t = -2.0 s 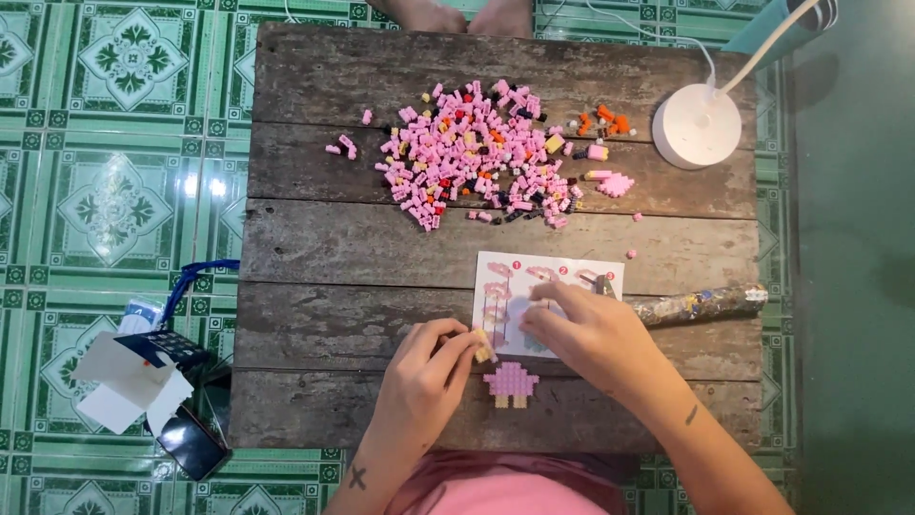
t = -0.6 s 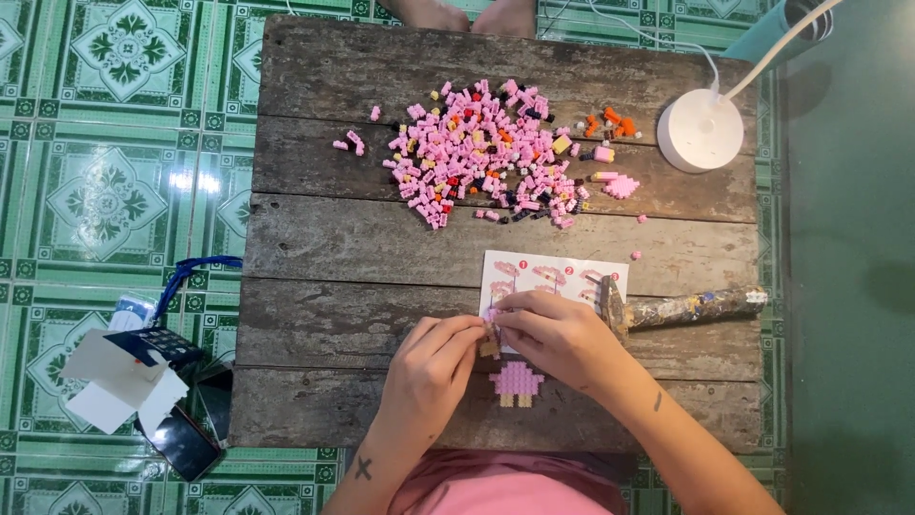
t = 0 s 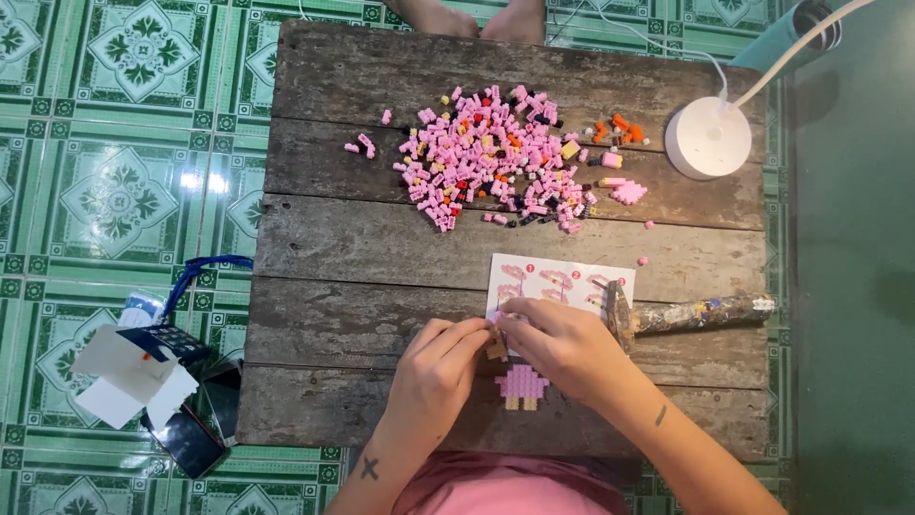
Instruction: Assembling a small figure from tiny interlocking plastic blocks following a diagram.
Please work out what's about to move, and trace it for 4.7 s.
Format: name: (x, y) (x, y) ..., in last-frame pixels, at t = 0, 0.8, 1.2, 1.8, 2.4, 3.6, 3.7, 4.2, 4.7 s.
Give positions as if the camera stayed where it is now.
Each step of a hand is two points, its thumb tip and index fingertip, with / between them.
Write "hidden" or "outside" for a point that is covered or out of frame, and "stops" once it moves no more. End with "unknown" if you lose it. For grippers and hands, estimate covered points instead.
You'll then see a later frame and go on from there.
left hand: (475, 343)/(487, 328) (497, 355)/(492, 352) (498, 359)/(486, 352) (500, 352)/(492, 338) (492, 351)/(490, 330) stops
right hand: (508, 329)/(504, 321) (480, 227)/(470, 222) (550, 304)/(541, 299) (554, 331)/(551, 320) (507, 332)/(502, 324) (505, 332)/(501, 324) (507, 335)/(499, 325) (484, 219)/(477, 200) (483, 222)/(474, 212)

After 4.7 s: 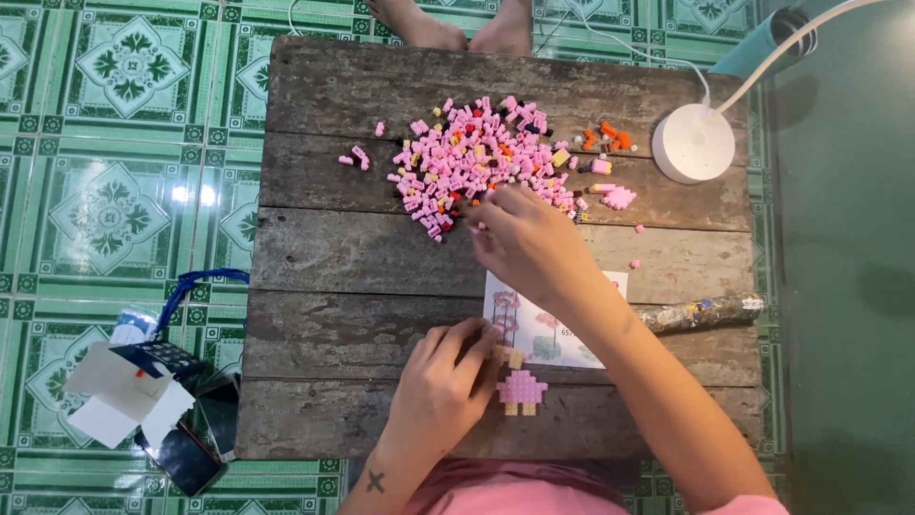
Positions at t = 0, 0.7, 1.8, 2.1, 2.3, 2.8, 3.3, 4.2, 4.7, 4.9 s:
right hand: (480, 231)/(471, 221) (530, 332)/(525, 325) (514, 336)/(512, 331) (513, 334)/(512, 331) (513, 334)/(517, 338) (535, 351)/(519, 354) (444, 249)/(452, 239) (535, 323)/(528, 317) (533, 346)/(536, 339) (535, 343)/(533, 339)

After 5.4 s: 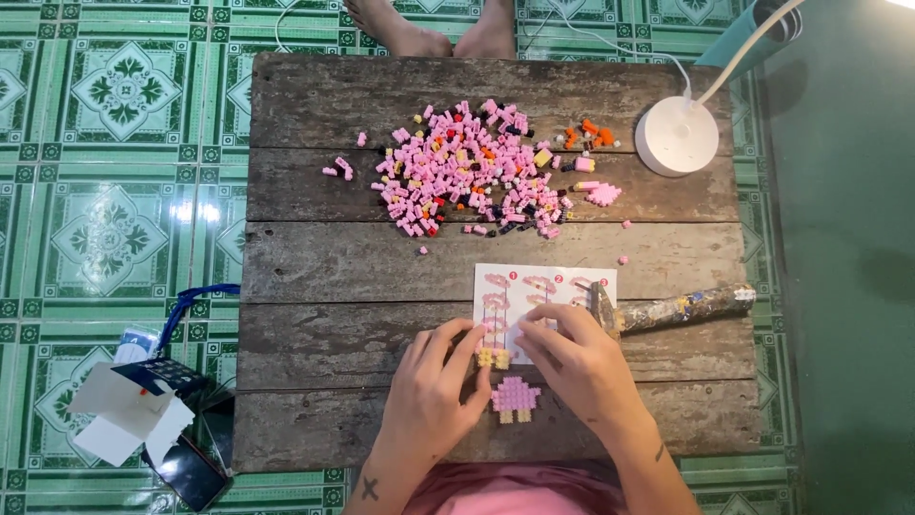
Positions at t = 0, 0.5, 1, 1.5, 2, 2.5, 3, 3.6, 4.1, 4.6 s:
tiny pink block: (519, 332) (520, 330) (493, 322) (491, 322) (495, 325) hidden hidden hidden hidden hidden
left hand: (482, 364)/(483, 329) (482, 363)/(484, 331) (481, 366)/(485, 328) (483, 364)/(484, 329) (481, 364)/(485, 334) (478, 364)/(482, 331) (481, 367)/(483, 334) (480, 366)/(486, 333) (479, 366)/(485, 333) (485, 366)/(474, 311)
right hand: (522, 338)/(523, 327) (526, 339)/(529, 339) (500, 333)/(502, 327) (501, 335)/(502, 326) (519, 216)/(525, 210) (516, 218)/(506, 208) (515, 264)/(511, 260) (511, 340)/(509, 330) stops

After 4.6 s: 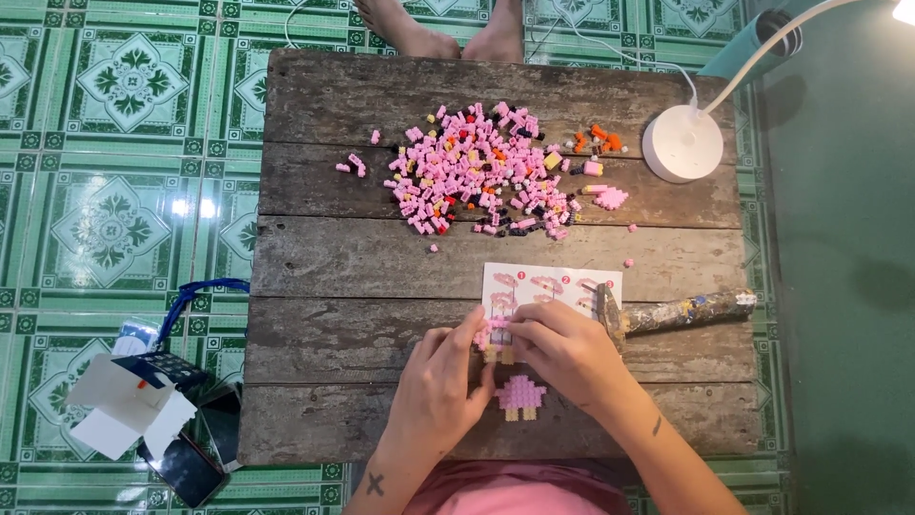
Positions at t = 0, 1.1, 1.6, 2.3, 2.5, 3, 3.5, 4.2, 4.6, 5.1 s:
tiny pink block: hidden hidden hidden hidden hidden hidden hidden hidden (578, 202) (541, 223)
left hand: (489, 365)/(481, 309) (483, 365)/(486, 338) (476, 362)/(489, 322) (476, 359)/(493, 322) (477, 358)/(491, 325) (475, 363)/(492, 322) (480, 367)/(492, 326) (513, 200)/(519, 206) (542, 204)/(536, 204) (533, 222)/(536, 210)
right hand: (511, 336)/(514, 329) (538, 208)/(550, 204) (550, 250)/(552, 243) (528, 340)/(528, 340) (513, 341)/(514, 337) (511, 337)/(510, 332) (518, 319)/(518, 309) (566, 207)/(571, 199) (588, 204)/(579, 196) (553, 231)/(554, 215)

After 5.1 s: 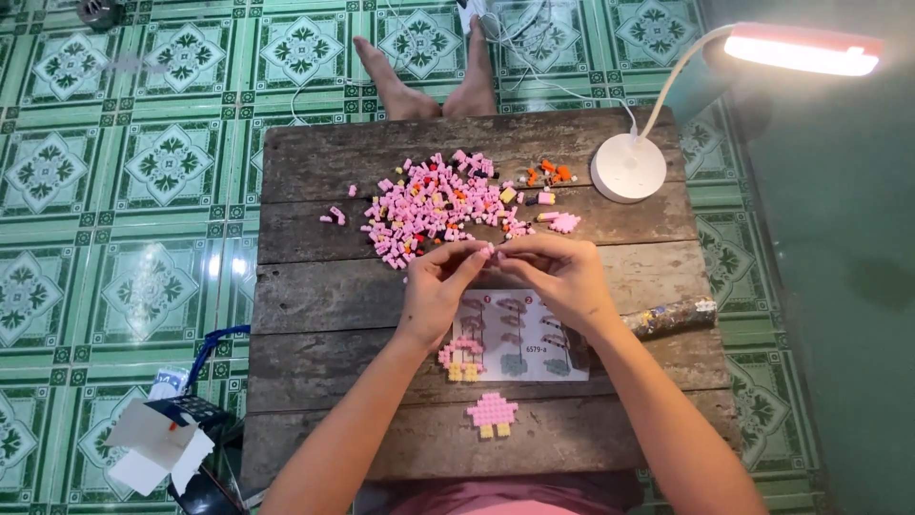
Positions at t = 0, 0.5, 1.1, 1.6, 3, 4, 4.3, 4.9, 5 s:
tiny pink block: (493, 253) (493, 252) (496, 253) (496, 255) hidden (493, 354) (488, 354) stops
left hand: (487, 253)/(491, 242) (495, 259)/(495, 247) (493, 261)/(494, 247) (492, 263)/(496, 251) (460, 386)/(462, 353) (477, 375)/(478, 349) stops
right hand: (502, 259)/(500, 245) (503, 262)/(499, 246) (502, 263)/(499, 247) (497, 263)/(496, 250) (513, 385)/(511, 377) (506, 370)/(501, 364) (499, 369)/(492, 361) stops

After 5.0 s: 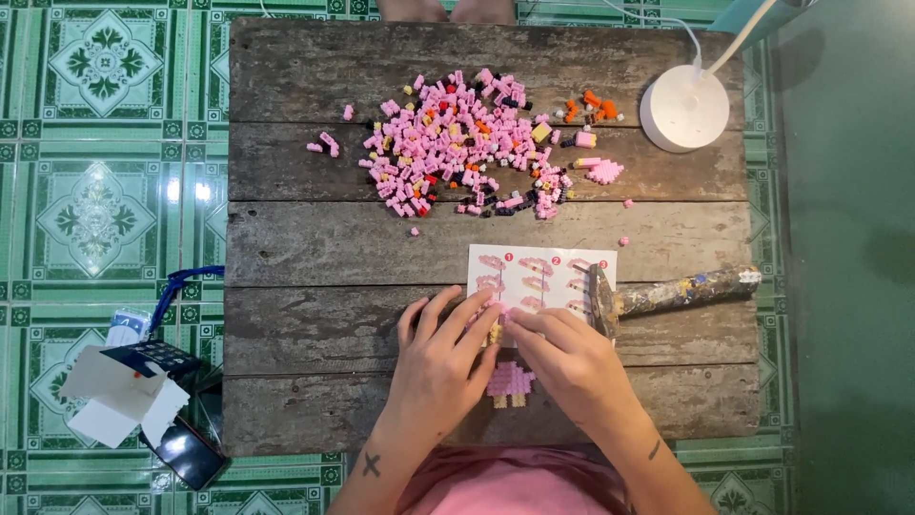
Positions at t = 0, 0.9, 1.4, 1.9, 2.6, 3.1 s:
pink and yellow open block frame: (493, 325) (490, 322) (489, 320) (488, 322) (513, 322) (501, 346)
flat pink block figure with yellow feet: (509, 382) (509, 382) (509, 382) (509, 382) (487, 379) (502, 348)
left hand: (491, 342)/(497, 309) (492, 342)/(494, 305) (494, 345)/(495, 308) (492, 339)/(499, 304) (493, 404)/(477, 360) (507, 384)/(490, 327)
right hand: (518, 336)/(511, 328) (520, 337)/(511, 326) (524, 338)/(513, 329) (519, 335)/(513, 329) (546, 337)/(542, 330) (542, 354)/(534, 353)

